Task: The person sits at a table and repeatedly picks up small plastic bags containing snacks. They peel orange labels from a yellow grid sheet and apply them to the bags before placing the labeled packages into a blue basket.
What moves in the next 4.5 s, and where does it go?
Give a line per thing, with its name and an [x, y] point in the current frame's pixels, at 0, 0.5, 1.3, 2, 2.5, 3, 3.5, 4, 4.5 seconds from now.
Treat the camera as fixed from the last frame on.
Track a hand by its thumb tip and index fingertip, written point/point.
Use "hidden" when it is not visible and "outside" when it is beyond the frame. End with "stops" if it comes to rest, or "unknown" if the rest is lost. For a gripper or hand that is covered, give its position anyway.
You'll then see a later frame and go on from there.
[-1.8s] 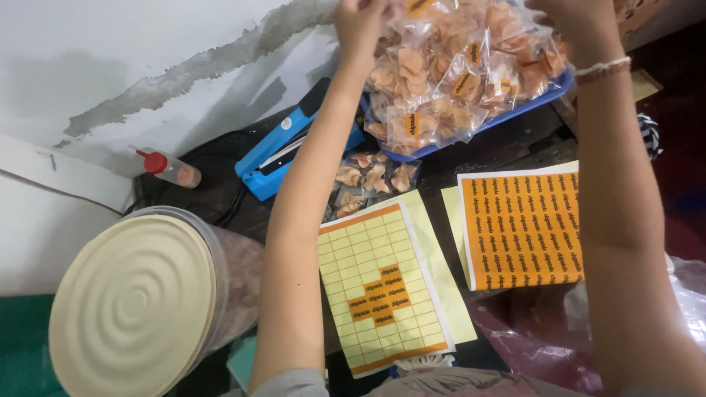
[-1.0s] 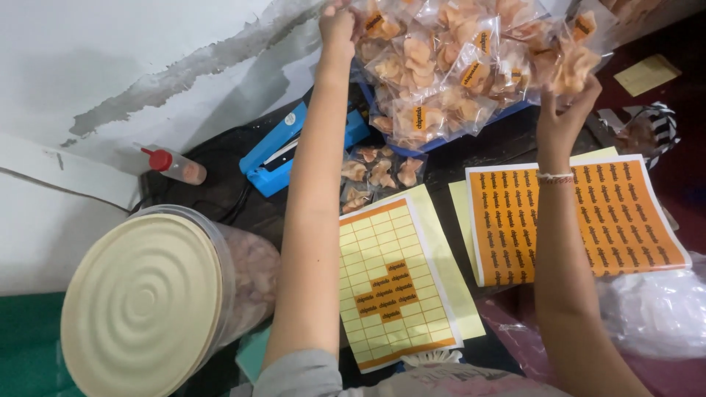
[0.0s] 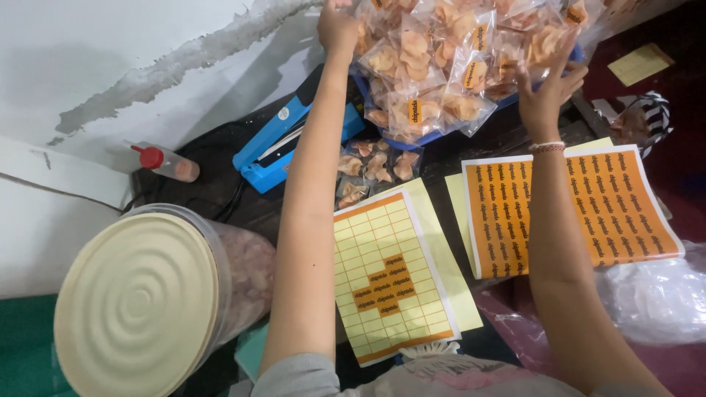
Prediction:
yellow grid label sheet: [387, 277] [387, 277] [387, 277] [387, 277] [387, 277] [387, 277] [380, 279] [381, 283] [368, 265]
orange label sticker: [393, 261] [393, 261] [393, 261] [393, 261] [393, 261] [393, 261] [393, 261] [397, 264] [385, 245]
clear snack bag with orange label: [559, 33] [575, 23] [577, 28] [577, 28] [577, 28] [577, 28] hidden hidden hidden
clear snack bag with orange label: [373, 13] [373, 15] [371, 12] [387, 9] [384, 28] [384, 28] hidden hidden hidden
left hand: [351, 16]/[351, 7] [354, 13]/[359, 3] [355, 21]/outside [378, 5]/outside [363, 18]/[374, 9] [366, 113]/[372, 99] [363, 296]/[354, 277] [336, 271]/[313, 254] [302, 282]/[300, 256]
right hand: [518, 68]/[576, 34] [525, 70]/[542, 45] [527, 86]/[551, 75] [534, 85]/[544, 78] [539, 91]/[546, 81] [530, 146]/[528, 139] [388, 251]/[378, 236] [405, 260]/[404, 238] [414, 236]/[419, 223]

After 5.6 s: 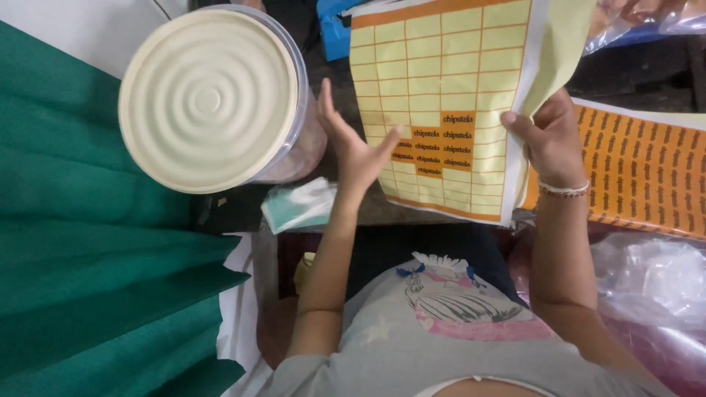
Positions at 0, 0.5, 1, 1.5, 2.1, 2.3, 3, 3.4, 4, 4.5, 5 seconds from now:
yellow grid label sheet: [447, 105] [453, 107] [439, 86] [431, 75] [428, 76] [427, 73] [429, 75] [430, 107] [435, 174] [440, 178] [440, 178]
orange label sticker: [458, 118] [461, 116] [461, 103] [459, 100] [456, 104] [454, 101] [462, 95] [474, 111] [449, 140] [465, 139] [456, 145]
left hand: [403, 129]/[332, 83] [424, 131]/[439, 91] [438, 129]/[422, 86] [440, 133]/[418, 89] [444, 131]/[420, 86] [445, 127]/[419, 83] [443, 125]/[416, 85] [420, 128]/[407, 95] [401, 147]/[390, 151] [383, 136]/[379, 141] [358, 97]/[354, 97]
right hand: [504, 110]/[511, 75] [501, 104]/[524, 70] [445, 118]/[454, 112] [447, 112]/[457, 102] [451, 109]/[455, 102] [453, 103]/[454, 98] [453, 101]/[460, 97] [488, 106]/[488, 107] [455, 129]/[456, 132] [465, 136]/[465, 128] [455, 149]/[457, 133]

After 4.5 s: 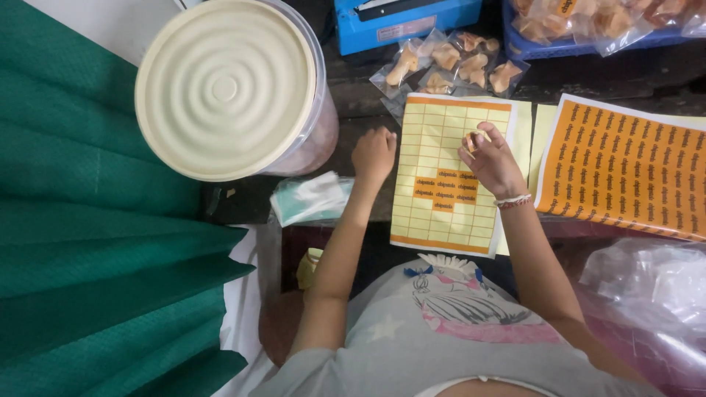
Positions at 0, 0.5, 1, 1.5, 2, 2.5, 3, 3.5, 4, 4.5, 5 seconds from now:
orange label sticker: [475, 140] [466, 146] [484, 74] [498, 51] [524, 49] [520, 56] [528, 57] [554, 55] [474, 109] [463, 117] [456, 120]
small clear snack bag: [395, 107] [382, 101] [422, 111] [461, 123] [478, 130] [470, 106] [471, 109] [466, 110] [464, 113] [463, 115] [456, 116]
left hand: [394, 134]/[389, 140] [371, 95]/[366, 94] [410, 90]/[411, 77] [448, 98]/[457, 76] [435, 94]/[460, 90] [471, 113]/[451, 64] [461, 109]/[468, 88] [451, 106]/[458, 91] [452, 108]/[462, 90] [452, 107]/[462, 92] [442, 110]/[452, 94]
right hand: [477, 137]/[477, 129] [466, 150]/[468, 134] [485, 88]/[485, 86] [483, 82]/[488, 71] [508, 89]/[493, 86] [491, 90]/[497, 86] [493, 82]/[499, 80] [554, 67]/[575, 45] [483, 104]/[484, 91] [471, 110]/[471, 97] [462, 113]/[483, 64]

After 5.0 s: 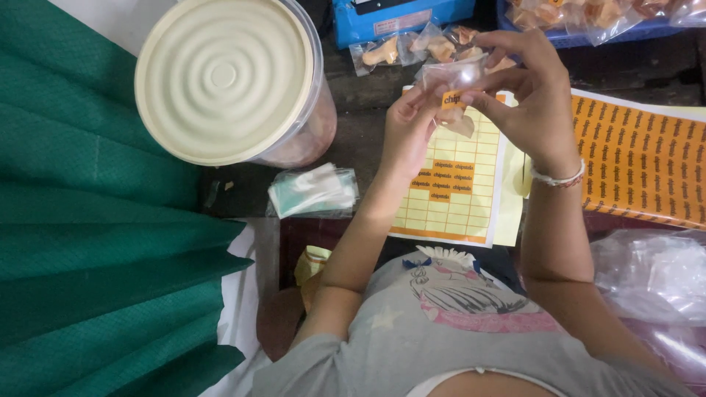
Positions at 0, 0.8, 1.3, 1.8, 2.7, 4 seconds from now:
right hand: [459, 94]/[479, 44] [451, 98]/[479, 37] [450, 94]/[475, 39] [463, 84]/[467, 49] [460, 95]/[487, 50] [469, 87]/[462, 77]

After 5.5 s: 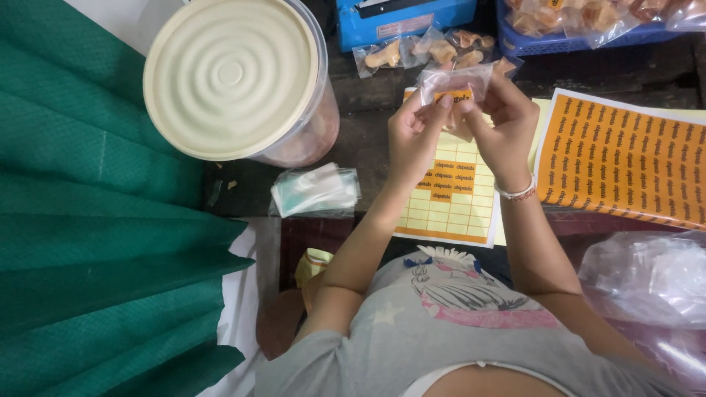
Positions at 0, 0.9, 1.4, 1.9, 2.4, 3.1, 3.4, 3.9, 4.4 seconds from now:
orange label sticker: [452, 98] [511, 106] hidden hidden hidden hidden hidden hidden hidden
small clear snack bag: [455, 99] [516, 109] outside outside outside outside outside outside outside
left hand: [449, 101]/[450, 71] [412, 140]/[408, 112] [408, 148]/[401, 128] [407, 150]/[403, 132] [406, 150]/[406, 139] stops
right hand: [462, 96]/[460, 81] [531, 105]/[532, 99] outside outside outside outside outside outside outside

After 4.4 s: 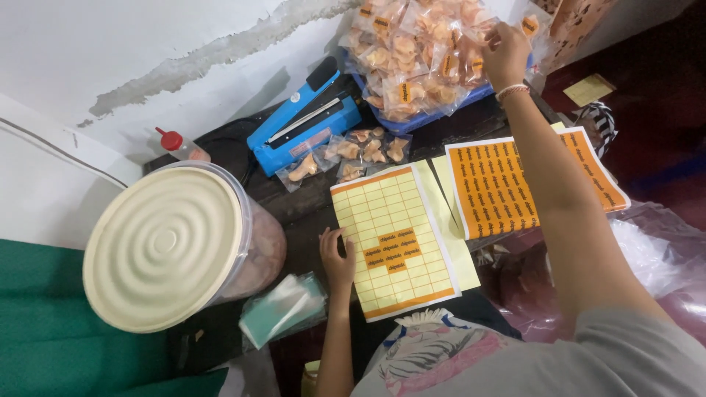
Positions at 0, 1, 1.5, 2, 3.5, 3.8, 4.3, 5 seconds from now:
yellow grid label sheet: [394, 240] [394, 240] [394, 240] [394, 240] [364, 223] [361, 221] [351, 231] [349, 234]
left hand: [348, 239]/[346, 230] [347, 237]/[344, 228] [347, 235]/[345, 226] [348, 236]/[344, 225] [336, 248]/[332, 226] [344, 251]/[338, 227] [361, 245]/[345, 228] [359, 256]/[348, 232]
right hand: [486, 43]/[486, 41] [488, 42]/[481, 43] [486, 48]/[485, 35] [488, 70]/[494, 51] [410, 192]/[410, 189] [409, 179]/[423, 162] [358, 242]/[362, 232] [362, 244]/[364, 239]

